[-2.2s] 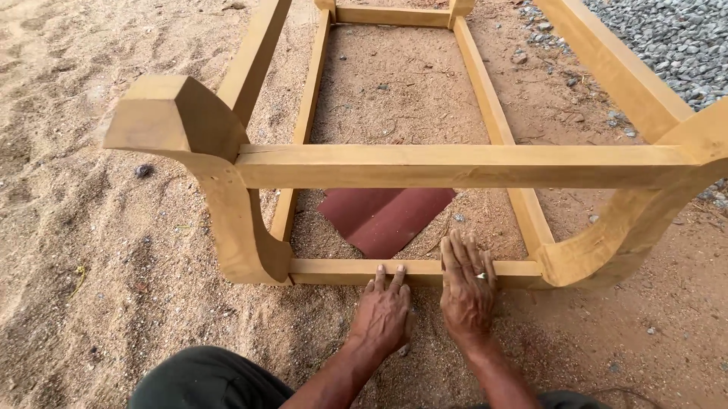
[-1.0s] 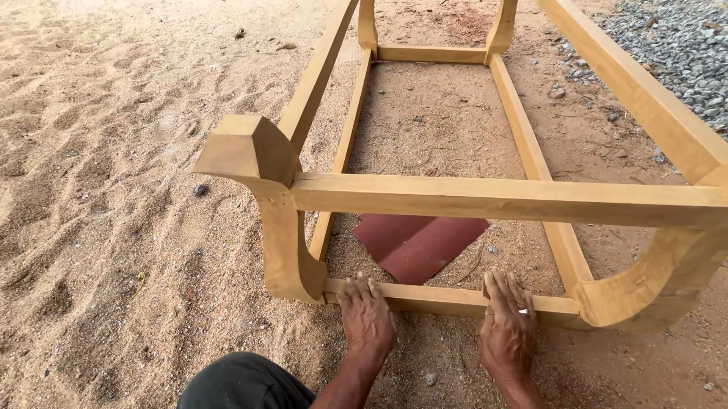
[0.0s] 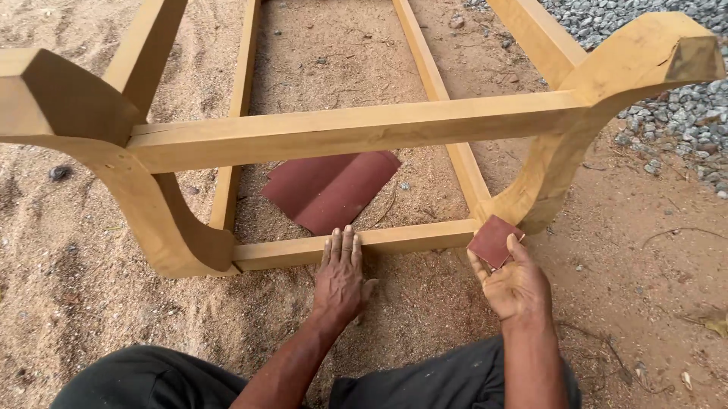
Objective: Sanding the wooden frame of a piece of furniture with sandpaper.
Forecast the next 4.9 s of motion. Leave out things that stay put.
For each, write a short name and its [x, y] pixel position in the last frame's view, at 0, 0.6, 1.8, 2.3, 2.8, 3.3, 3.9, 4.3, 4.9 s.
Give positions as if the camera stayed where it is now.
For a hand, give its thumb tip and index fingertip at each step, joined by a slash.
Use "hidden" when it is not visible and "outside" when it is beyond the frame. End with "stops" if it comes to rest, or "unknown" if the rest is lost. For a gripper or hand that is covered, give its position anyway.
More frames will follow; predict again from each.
wooden furniture frame: [370, 127] [370, 127] [370, 127] [373, 128] [379, 135] [405, 152] [373, 145] [358, 143] [360, 143]
small folded piece of red sandpaper: [494, 241] [521, 246] [503, 255] [463, 266] [426, 281] [409, 285] [403, 273] stops
left hand: [377, 277]/[353, 235] [482, 262]/[477, 225] [295, 296]/[320, 274] [290, 284]/[284, 285] [335, 265]/[311, 244] [340, 265]/[319, 231] [327, 268]/[303, 243] [318, 271]/[300, 241] [325, 271]/[300, 244]
right hand: [512, 235]/[503, 227] [543, 241]/[530, 236] [522, 247]/[515, 243] [471, 241]/[469, 239] [424, 255]/[425, 256] [409, 255]/[409, 260] [405, 238]/[406, 248] [406, 239]/[403, 249] [398, 241]/[401, 248]

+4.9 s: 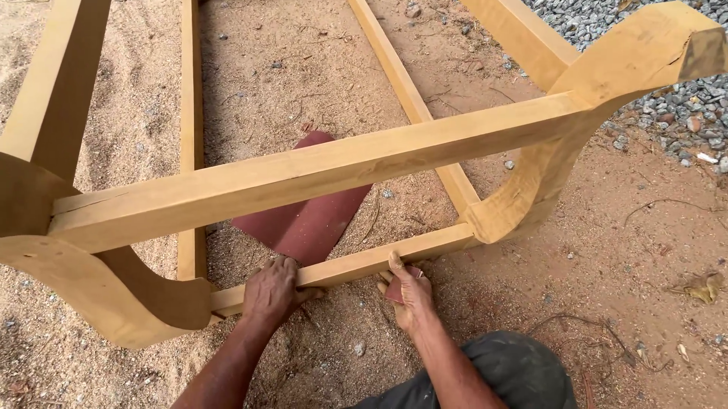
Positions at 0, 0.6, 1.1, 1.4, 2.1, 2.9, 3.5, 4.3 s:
wooden furniture frame: [339, 162] [345, 166] [330, 169] [332, 169] [326, 105] [348, 136] [332, 168] [345, 104]
small folded piece of red sandpaper: [399, 286] [395, 284] [395, 286] [394, 286] [407, 289] [408, 288] [405, 285] [418, 281]
left hand: [321, 299]/[289, 275] [318, 297]/[289, 278] [316, 299]/[287, 282] [313, 300]/[286, 284] [319, 306]/[290, 285] [332, 301]/[308, 288] [330, 296]/[305, 290] [340, 297]/[312, 278]
right hand: [392, 258]/[393, 262] [390, 256]/[391, 259] [388, 257]/[388, 260] [388, 259]/[387, 262] [402, 265]/[399, 262] [398, 268]/[395, 266] [395, 264]/[390, 263] [417, 256]/[410, 253]

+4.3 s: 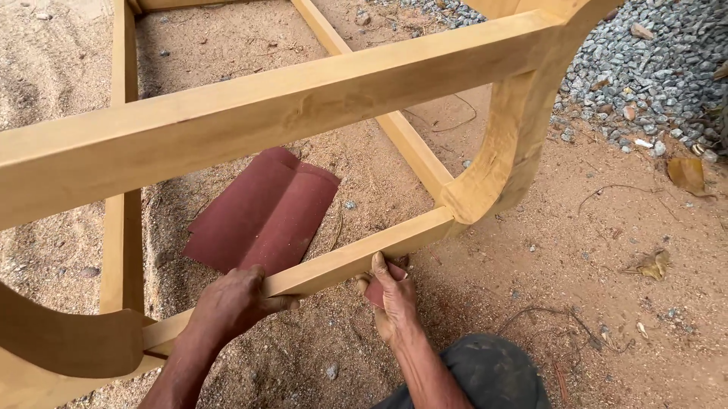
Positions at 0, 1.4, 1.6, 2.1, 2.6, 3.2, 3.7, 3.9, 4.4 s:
wooden furniture frame: [290, 100] [231, 13] [230, 18] [210, 51] [204, 51] [280, 112] [284, 147] [262, 154] [271, 121]
small folded piece of red sandpaper: [381, 286] [347, 287] [349, 290] [339, 307] [339, 306] [351, 295] [363, 290] [365, 286] [358, 281]
left hand: [293, 313]/[261, 295] [286, 338]/[254, 342] [236, 318]/[229, 329] [203, 326]/[172, 330] [200, 325]/[172, 324] [236, 315]/[219, 313] [248, 310]/[235, 311] [251, 309]/[241, 310] [244, 304]/[231, 306]
right hand: [377, 258]/[371, 256] [340, 261]/[343, 248] [340, 265]/[341, 251] [331, 282]/[330, 264] [327, 279]/[328, 270] [337, 279]/[338, 271] [346, 273]/[349, 266] [347, 273]/[349, 266] [342, 268]/[344, 262]

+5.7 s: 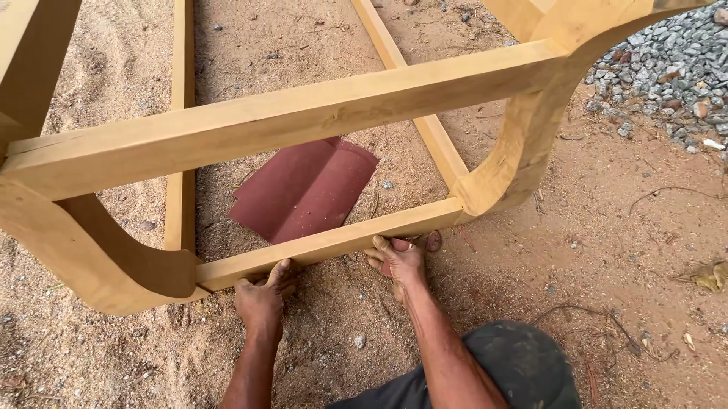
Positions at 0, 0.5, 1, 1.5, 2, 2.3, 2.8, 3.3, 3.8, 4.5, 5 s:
wooden furniture frame: [309, 109] [327, 105] [345, 97] [345, 97] [334, 100] [313, 98] [303, 89] [308, 79] [315, 88] [313, 96] [308, 89]
small folded piece of red sandpaper: [392, 256] [416, 265] [418, 271] [350, 307] [233, 303] [180, 300] [225, 287] [186, 294] [186, 292] [214, 289] [191, 291]
left hand: [282, 263]/[263, 273] [284, 266]/[261, 277] [287, 229]/[283, 234] outside outside [29, 206]/outside [22, 200]/outside [24, 194]/outside [39, 195]/outside [50, 195]/outside [50, 192]/outside
right hand: [377, 241]/[378, 237] [412, 248]/[416, 232] [421, 251]/[420, 249] [345, 304]/[345, 285] [223, 317]/[236, 297] [171, 308]/[182, 293] [222, 291]/[233, 282] [181, 298]/[186, 288] [182, 296]/[190, 284] [203, 291]/[214, 279] [187, 296]/[190, 284]

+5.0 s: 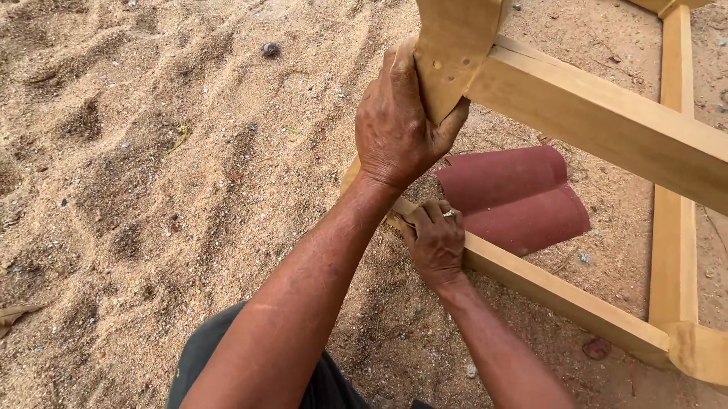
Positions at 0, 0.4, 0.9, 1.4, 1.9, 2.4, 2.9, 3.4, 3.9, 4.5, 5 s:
wooden furniture frame: [654, 141] [663, 135] [675, 122] [676, 112] [671, 107] [665, 102] [675, 106] [669, 102] [666, 106] [677, 108] [684, 114]
small folded piece of red sandpaper: [407, 223] [449, 250] [464, 255] [476, 261] [493, 269] [485, 273] [444, 252] [424, 243] [410, 239] [436, 252] [427, 248]
left hand: [464, 99]/[408, 39] [467, 95]/[401, 34] [471, 97]/[402, 28] [472, 91]/[401, 27] [467, 89]/[399, 29] [470, 92]/[404, 29] [468, 96]/[401, 36] [469, 90]/[401, 31] [470, 90]/[400, 27] [471, 92]/[406, 29] [474, 96]/[404, 32]
right hand: [401, 224]/[412, 217] [435, 246]/[454, 249] [451, 253]/[471, 255] [464, 256]/[481, 261] [472, 265]/[493, 262] [469, 270]/[489, 271] [431, 257]/[451, 241] [414, 245]/[433, 219] [406, 231]/[415, 214] [421, 253]/[442, 235] [414, 251]/[432, 219]

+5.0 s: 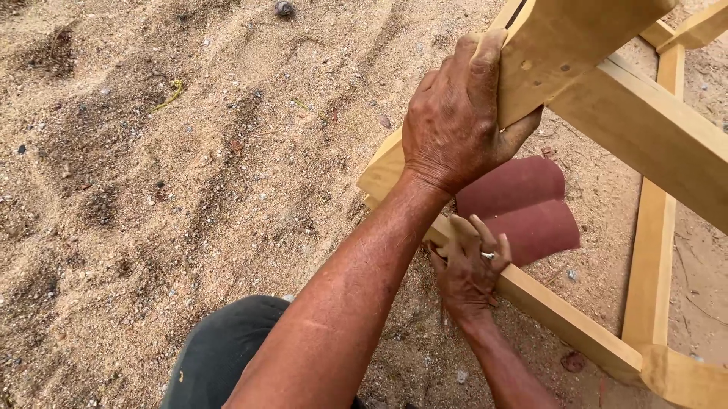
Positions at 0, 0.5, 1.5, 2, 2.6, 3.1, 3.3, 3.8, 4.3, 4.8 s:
wooden furniture frame: [703, 157] [706, 155] [687, 150] [694, 149] [700, 154] [697, 154] [694, 155] [690, 159] [700, 165] [700, 157]
small folded piece of red sandpaper: [440, 252] hidden hidden hidden hidden hidden [469, 263] [442, 243] [439, 241] hidden
right hand: [425, 254]/[449, 224] [411, 234]/[424, 218] [414, 238]/[432, 222] [418, 224]/[423, 218] [421, 223]/[425, 212] [410, 233]/[427, 230] [451, 259]/[475, 266] [423, 240]/[448, 238] [419, 225]/[439, 217] [420, 221]/[428, 207]

